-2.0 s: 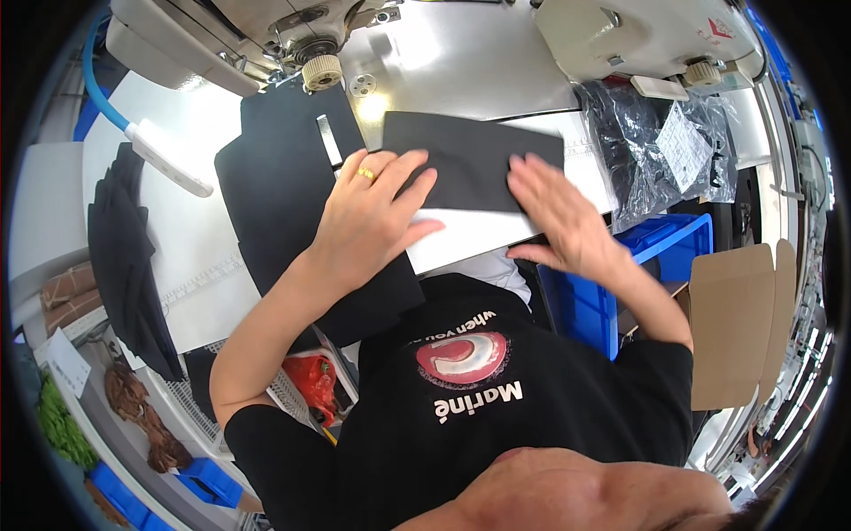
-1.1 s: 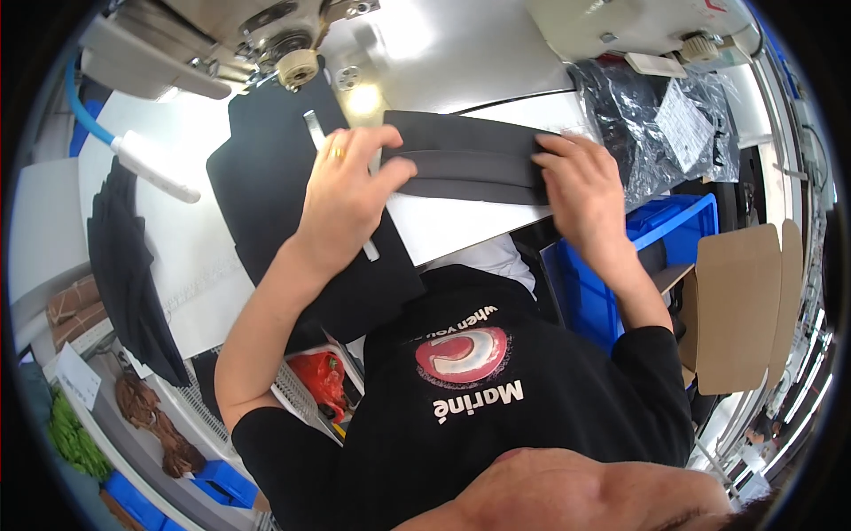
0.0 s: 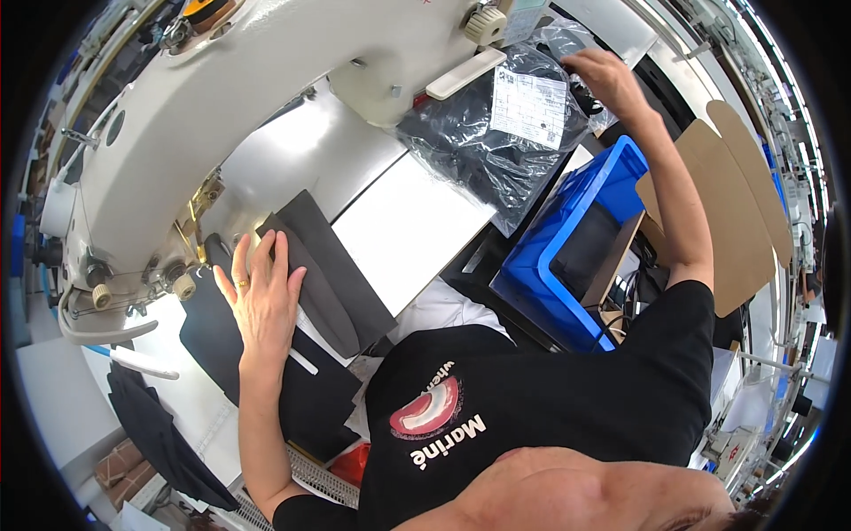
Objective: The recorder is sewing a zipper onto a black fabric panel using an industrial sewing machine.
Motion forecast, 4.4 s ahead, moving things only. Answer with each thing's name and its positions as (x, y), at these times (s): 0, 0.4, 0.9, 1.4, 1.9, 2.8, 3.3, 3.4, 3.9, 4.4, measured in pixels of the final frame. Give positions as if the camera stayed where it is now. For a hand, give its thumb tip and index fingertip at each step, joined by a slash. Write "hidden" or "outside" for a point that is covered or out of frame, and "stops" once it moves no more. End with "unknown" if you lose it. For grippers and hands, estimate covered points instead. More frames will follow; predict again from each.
small black rectangular fabric piece: (328, 276) (346, 262) (389, 255) (391, 259) (383, 275) stops
large black fabric panel with slit: (286, 365) (286, 365) (286, 365) (286, 365) (286, 365) (286, 365) (286, 365) (286, 365) (286, 365) (266, 341)
black zipper: (580, 82) (538, 181) (343, 278) (331, 281) (325, 288) (316, 280) (320, 276) (321, 276) (322, 280) (328, 276)
left hand: (295, 272)/(279, 235) (307, 264)/(287, 245) (310, 269)/(298, 250) (300, 278)/(303, 262) (299, 275)/(294, 258) (288, 250)/(281, 236) (294, 253)/(282, 233) (300, 259)/(280, 235) (329, 295)/(280, 241) (360, 394)/(336, 362)
right hand: (580, 69)/(565, 55) (606, 225)/(567, 210) (304, 221)/(291, 219) (328, 233)/(293, 225) (332, 232)/(296, 232) (373, 326)/(353, 325) (383, 339)/(369, 338) (384, 335)/(371, 333) (312, 255)/(284, 229) (318, 254)/(293, 228)

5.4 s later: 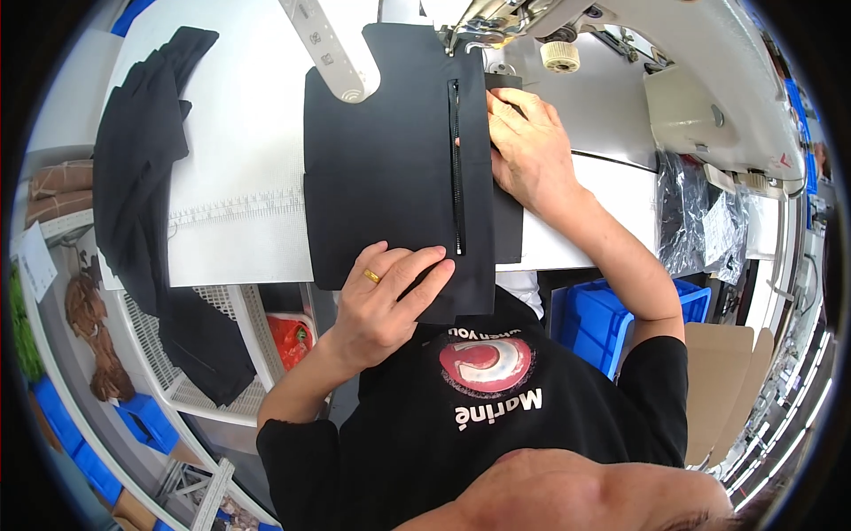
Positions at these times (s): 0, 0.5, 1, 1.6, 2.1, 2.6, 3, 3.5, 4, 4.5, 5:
large black fabric panel with slit: (399, 173) (401, 176) (399, 177) (410, 185) (409, 189) (411, 186) (411, 187) (410, 187) (412, 190) (410, 189) (413, 171)
left hand: (416, 286)/(444, 265) (415, 292)/(448, 273) (401, 306)/(446, 272) (437, 192)/(430, 143) (431, 126)/(442, 97) (436, 125)/(443, 99) (441, 139)/(441, 105) (439, 140)/(444, 106) (445, 147)/(445, 103) (444, 148)/(446, 105) (450, 127)/(453, 86)
right hand: (470, 137)/(472, 109) (479, 136)/(471, 111) (476, 136)/(473, 107) (477, 139)/(472, 109) (477, 146)/(472, 116) (475, 145)/(474, 117) (488, 130)/(488, 108) (470, 130)/(467, 92) (462, 141)/(468, 93) (461, 144)/(465, 94) (469, 120)/(472, 73)

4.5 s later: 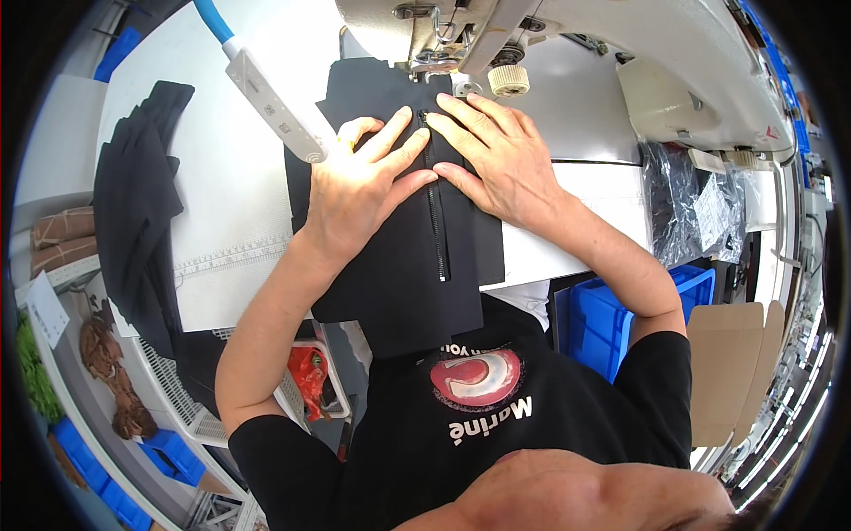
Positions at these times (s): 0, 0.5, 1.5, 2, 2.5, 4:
small black rectangular fabric piece: (489, 232) (490, 219) (484, 163) (481, 161) (483, 163) (497, 176)
large black fabric panel with slit: (396, 219) (397, 202) (397, 192) (397, 194) (400, 196) (408, 193)
black zipper: (435, 199) (437, 181) (438, 168) (438, 169) (440, 171) (445, 171)
left hand: (424, 174)/(420, 133) (427, 153)/(424, 113) (428, 145)/(420, 105) (429, 145)/(422, 100) (429, 148)/(421, 101) (439, 149)/(428, 102)
right hand: (441, 168)/(437, 118) (445, 142)/(442, 96) (706, 178)/(716, 126) (799, 136)/(790, 127) (800, 140)/(790, 131) (443, 122)/(437, 70)

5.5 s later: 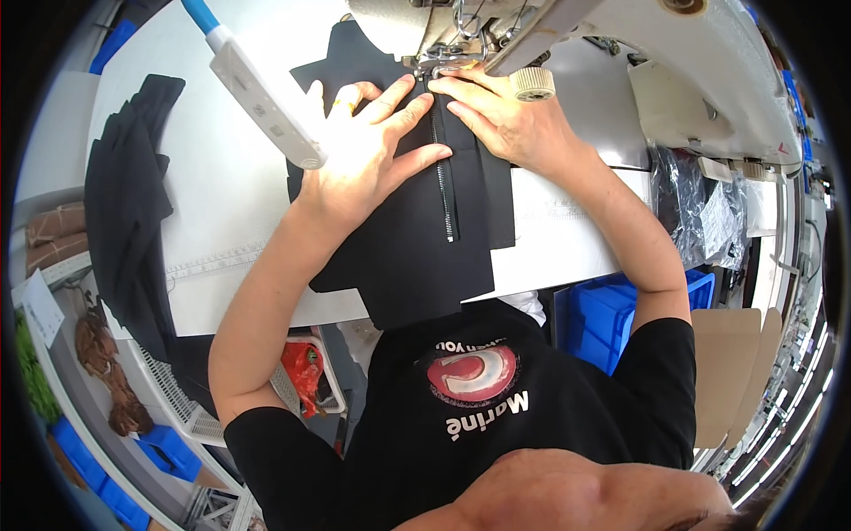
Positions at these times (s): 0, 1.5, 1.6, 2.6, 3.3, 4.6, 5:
small black rectangular fabric piece: (499, 186) (491, 149) (491, 149) (476, 207) (490, 167) (492, 149) (489, 139)
large black fabric panel with slit: (402, 192) (377, 161) (377, 161) (462, 119) (492, 138) (384, 151) (383, 157)
black zipper: (440, 166) (432, 136) (432, 136) (454, 178) (464, 163) (434, 134) (434, 134)
left hand: (436, 151)/(422, 95) (440, 231)/(431, 144) (445, 280)/(441, 184) (423, 156)/(446, 128) (414, 171)/(455, 135) (426, 269)/(433, 231) (454, 290)/(437, 232)
right hand: (454, 110)/(444, 88) (511, 175)/(475, 150) (512, 216)/(478, 196) (485, 193)/(481, 185) (468, 235)/(453, 221) (450, 294)/(450, 270) (488, 244)/(465, 218)

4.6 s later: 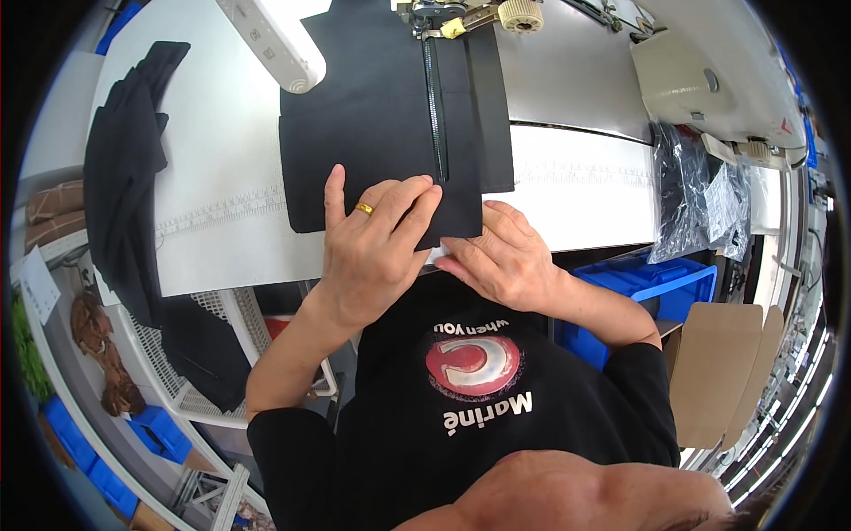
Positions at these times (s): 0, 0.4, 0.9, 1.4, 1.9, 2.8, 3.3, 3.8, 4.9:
small black rectangular fabric piece: (493, 113) (490, 102) (484, 99) (489, 95) (487, 75) (480, 47) (478, 60) hidden (481, 106)
large black fabric panel with slit: (383, 113) (381, 117) (370, 84) (374, 79) (369, 57) (360, 39) (351, 24) (347, 21) (538, 51)
black zipper: (435, 100) (435, 99) (427, 84) (431, 79) (431, 70) (424, 61) (426, 54) (426, 48) (516, 67)
left hand: (421, 235)/(429, 191) (450, 258)/(434, 193) (421, 154)/(425, 104) (422, 148)/(427, 94) (418, 118)/(419, 72) (411, 106)/(412, 74) (425, 110)/(424, 65) (419, 92)/(417, 53) (386, 77)/(404, 55)
right hand: (445, 262)/(446, 236) (487, 209)/(463, 178) (471, 216)/(439, 181) (467, 207)/(443, 174) (463, 177)/(439, 141) (452, 120)/(432, 80) (492, 43)/(476, 53) (446, 85)/(439, 55) (544, 165)/(545, 127)

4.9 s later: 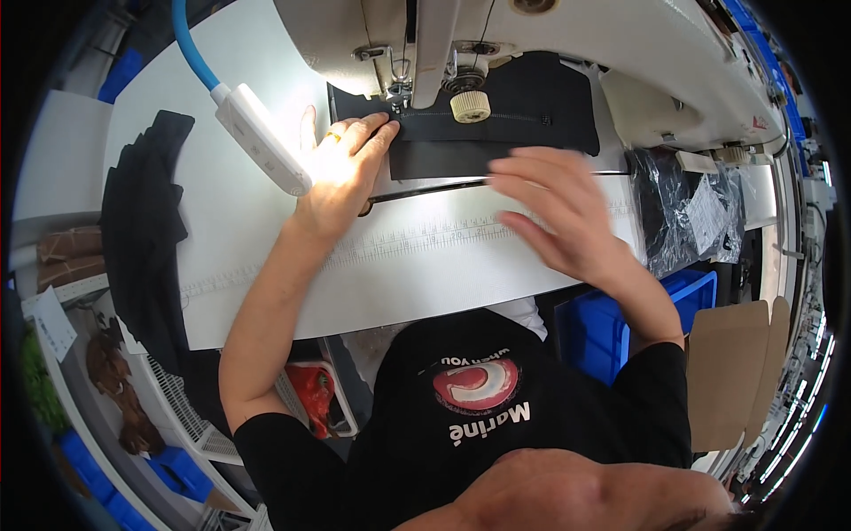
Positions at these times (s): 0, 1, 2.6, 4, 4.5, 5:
small black rectangular fabric piece: (465, 161) (475, 161) (503, 175) hidden hidden hidden
large black fabric panel with slit: (512, 100) (510, 102) (480, 124) (502, 102) (502, 99) (495, 98)
black zipper: (495, 117) (492, 117) hidden (502, 106) (500, 104) (477, 103)
left hand: (377, 145)/(390, 123) (375, 142)/(388, 125) (407, 183)/(408, 172) (381, 146)/(394, 128) (383, 147)/(394, 123) (377, 140)/(389, 121)
right hand: (524, 213)/(520, 180) (790, 143)/(784, 142) (464, 248)/(449, 215) (794, 125)/(784, 118) (794, 135)/(784, 122) (789, 121)/(779, 111)

